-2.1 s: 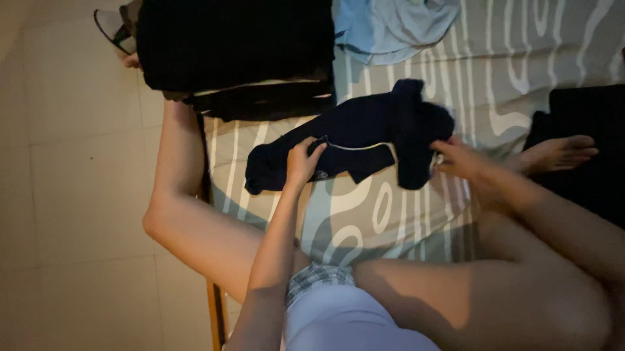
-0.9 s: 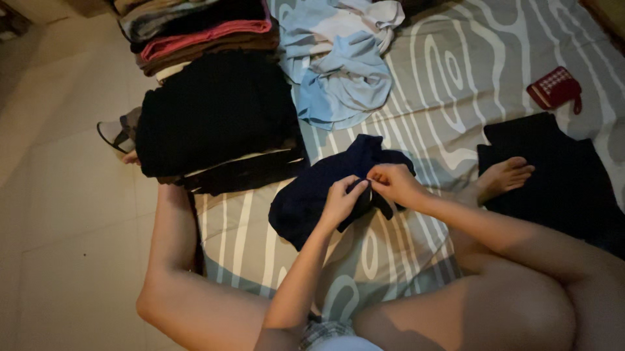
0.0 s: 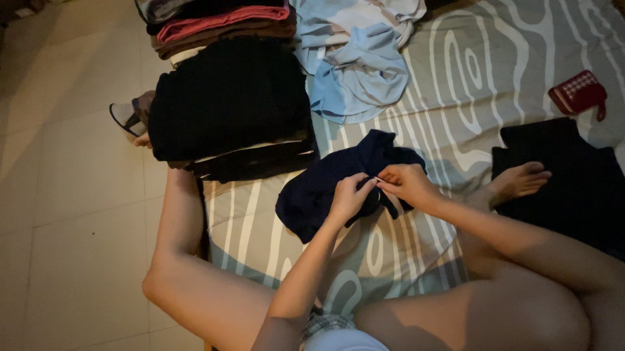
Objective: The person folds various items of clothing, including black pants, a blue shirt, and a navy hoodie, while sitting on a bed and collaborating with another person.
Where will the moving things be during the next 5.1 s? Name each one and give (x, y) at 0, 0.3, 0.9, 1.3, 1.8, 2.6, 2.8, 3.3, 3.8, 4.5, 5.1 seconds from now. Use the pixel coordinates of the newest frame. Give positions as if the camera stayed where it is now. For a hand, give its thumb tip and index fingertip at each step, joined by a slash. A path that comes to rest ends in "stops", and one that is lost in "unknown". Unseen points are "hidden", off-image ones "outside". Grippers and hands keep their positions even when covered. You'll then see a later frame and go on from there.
left hand: (374, 179)/(372, 180) (372, 184)/(372, 188) (377, 183)/(373, 178) (375, 182)/(372, 177) (370, 181)/(367, 176) (367, 177)/(366, 173) (366, 174)/(363, 171) (366, 175)/(365, 172) (363, 181)/(368, 175) (315, 153)/(318, 149) (372, 210)/(366, 193)
right hand: (380, 184)/(381, 177) (378, 189)/(380, 183) (383, 184)/(383, 176) (380, 185)/(380, 177) (375, 181)/(380, 176) (373, 177)/(378, 176) (371, 176)/(378, 176) (374, 176)/(378, 173) (372, 181)/(377, 178) (392, 168)/(393, 154) (392, 147)/(405, 132)

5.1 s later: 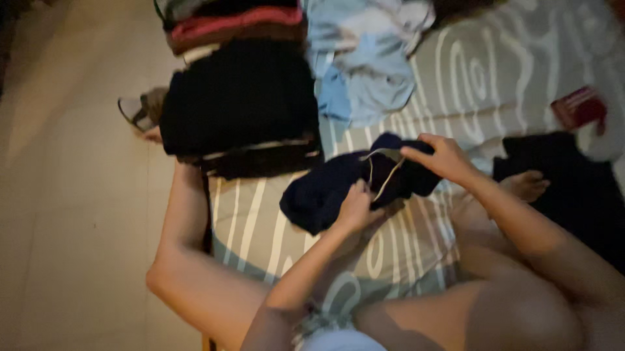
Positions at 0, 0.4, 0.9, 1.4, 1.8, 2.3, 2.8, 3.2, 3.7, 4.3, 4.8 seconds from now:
navy long-sleeved top with white neck trim: (347, 180) (368, 132) (396, 94) (391, 93) (366, 111) (380, 104) (377, 126) (377, 124) (378, 117) (366, 146) (375, 156)
left hand: (381, 213)/(376, 196) (296, 104)/(283, 85) (243, 72)/(238, 42) (287, 68)/(284, 85) (254, 61)/(254, 68) (247, 69)/(245, 74) (243, 71)/(242, 77) (247, 74)/(247, 80) (265, 82)/(261, 87) (321, 92)/(327, 97) (354, 102)/(368, 84)
right hand: (405, 151)/(418, 137) (480, 99)/(474, 88) outside (566, 1)/outside (509, 52)/(526, 44) outside/(524, 16) (484, 54)/(490, 35) (491, 48)/(500, 38) (524, 6)/(513, 25) (412, 66)/(408, 79) (396, 116)/(381, 100)

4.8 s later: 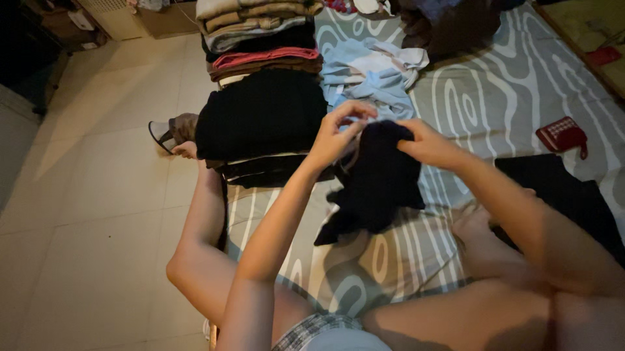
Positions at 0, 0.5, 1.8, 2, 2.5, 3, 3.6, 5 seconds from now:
navy long-sleeved top with white neck trim: (379, 180) (401, 202) (360, 233) (357, 223) (352, 211) (357, 220) (362, 223) (354, 213)
left hand: (362, 132)/(374, 118) (376, 157)/(374, 149) (278, 187)/(272, 189) (275, 181)/(269, 186) (277, 174)/(268, 174) (323, 190)/(334, 182) (340, 213)/(336, 196) (345, 224)/(340, 214)
right hand: (397, 148)/(384, 134) (440, 114)/(423, 107) (412, 161)/(412, 154) (404, 152)/(405, 145) (394, 146)/(396, 137) (374, 174)/(360, 166) (371, 178)/(369, 161) (368, 212)/(371, 213)

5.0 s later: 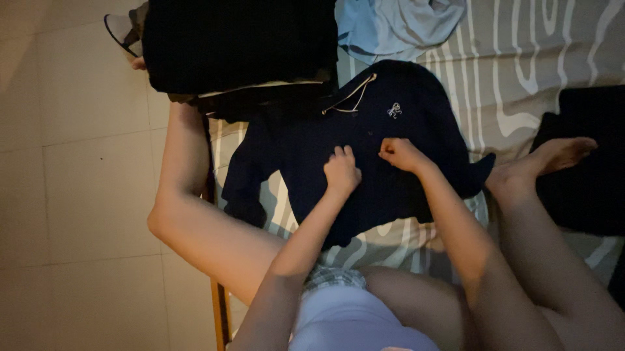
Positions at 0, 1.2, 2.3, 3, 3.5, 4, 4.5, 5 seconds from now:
left hand: (351, 168)/(347, 155) (366, 154)/(360, 151) (363, 150)/(364, 149) (365, 147)/(362, 147) (361, 143)/(363, 143) (356, 178)/(352, 171) (357, 223)/(357, 212) (351, 227)/(359, 214)
right hand: (380, 155)/(384, 154) (372, 149)/(377, 148) (370, 147)/(370, 148) (369, 142)/(369, 144) (368, 145)/(368, 143) (418, 182)/(422, 180) (431, 215)/(421, 200) (440, 227)/(426, 202)

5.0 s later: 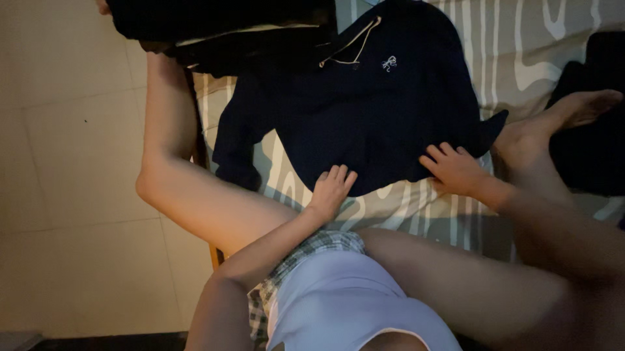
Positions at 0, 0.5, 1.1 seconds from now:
left hand: (344, 187)/(352, 172) (339, 208)/(337, 178) (381, 203)/(384, 188)
right hand: (437, 184)/(422, 159) (430, 187)/(419, 169) (399, 191)/(398, 179)

